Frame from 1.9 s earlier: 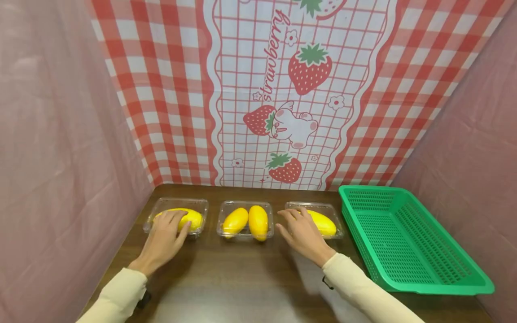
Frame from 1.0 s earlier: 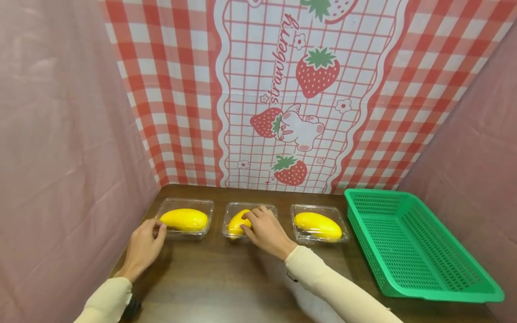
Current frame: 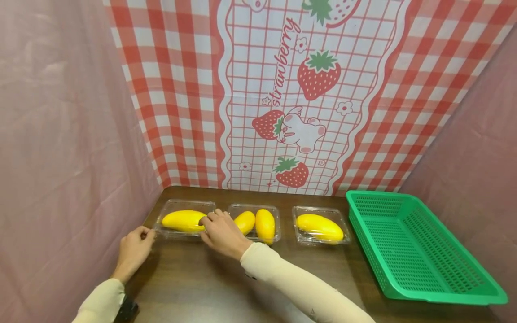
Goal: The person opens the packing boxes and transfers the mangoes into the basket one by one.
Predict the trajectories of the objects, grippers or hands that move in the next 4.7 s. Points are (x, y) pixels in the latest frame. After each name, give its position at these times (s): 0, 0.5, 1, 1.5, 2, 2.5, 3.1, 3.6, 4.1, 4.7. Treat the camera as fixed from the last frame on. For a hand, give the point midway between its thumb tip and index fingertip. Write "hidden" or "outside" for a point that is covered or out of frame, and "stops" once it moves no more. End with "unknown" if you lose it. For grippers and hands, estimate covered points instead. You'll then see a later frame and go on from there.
left hand: (160, 231) (160, 233) (166, 230) (166, 233) (166, 233) (164, 235) (165, 235) (167, 237) stops
right hand: (206, 227) (191, 230) (186, 230) (181, 227) (175, 233) (170, 231) (164, 240) (167, 236) (170, 227) (171, 233)

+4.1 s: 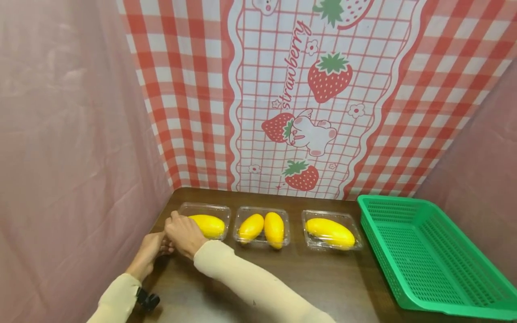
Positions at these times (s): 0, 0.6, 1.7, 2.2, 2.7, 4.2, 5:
right hand: (180, 227) (181, 233) (214, 236) (213, 234) (212, 233) (225, 187) (231, 205)

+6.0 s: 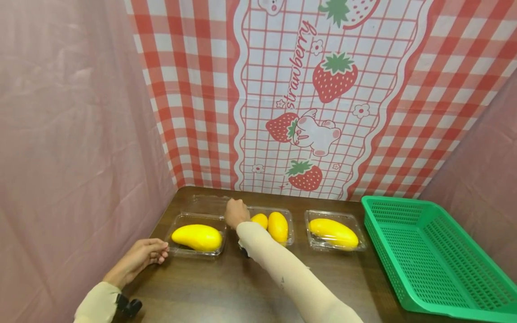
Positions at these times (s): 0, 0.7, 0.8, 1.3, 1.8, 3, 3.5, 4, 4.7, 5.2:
large yellow mango: (197, 237) (197, 237) (197, 237) (197, 237) (198, 239) (196, 237) (195, 236) (194, 237) (197, 227) (209, 222)
right hand: (235, 209) (232, 213) (232, 212) (223, 219) (209, 234) (209, 243) (210, 241) (210, 239) (211, 227) (220, 220)

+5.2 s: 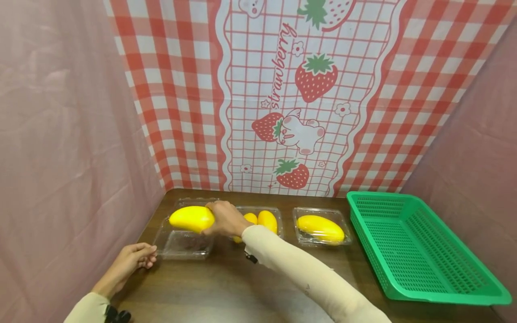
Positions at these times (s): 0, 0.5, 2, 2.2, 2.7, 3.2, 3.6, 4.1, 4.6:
large yellow mango: (193, 219) (206, 214) (249, 202) (254, 202) (266, 201) (279, 202) (286, 201) (300, 199) (312, 200)
right hand: (209, 220) (222, 215) (261, 208) (267, 207) (277, 208) (290, 209) (297, 208) (311, 206) (322, 206)

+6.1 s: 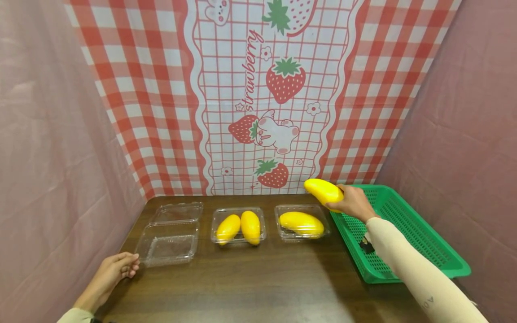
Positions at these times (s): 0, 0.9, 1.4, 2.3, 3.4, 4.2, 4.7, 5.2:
clear plastic clamshell box: (170, 236) (171, 236) (170, 236) (171, 235) (171, 235) (170, 232) (171, 222) (171, 222)
large yellow mango: (325, 192) (344, 193) (354, 198) (364, 213) (366, 220) stops
left hand: (147, 256) (147, 257) (148, 257) (148, 257) (146, 255) (143, 250) (146, 251) (164, 252)
right hand: (335, 197) (353, 199) (363, 204) (373, 218) (374, 226) (356, 204) (335, 203) (326, 203)

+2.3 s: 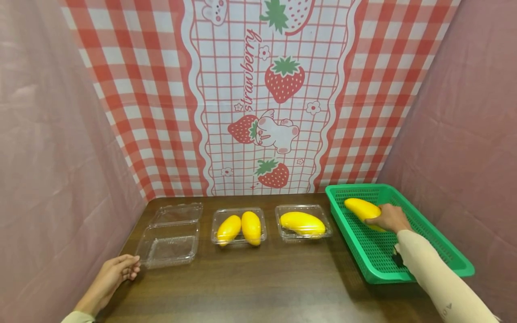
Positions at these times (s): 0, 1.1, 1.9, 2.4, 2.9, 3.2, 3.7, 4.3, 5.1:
clear plastic clamshell box: (171, 236) (172, 236) (170, 233) (172, 223) stops
left hand: (148, 258) (147, 256) (144, 252) (146, 253) (165, 254) (178, 253) (195, 250) (208, 247) (218, 247)
right hand: (374, 218) (376, 225) (357, 204) (336, 203) (326, 203) (314, 205) (288, 212) (258, 223) (228, 240)

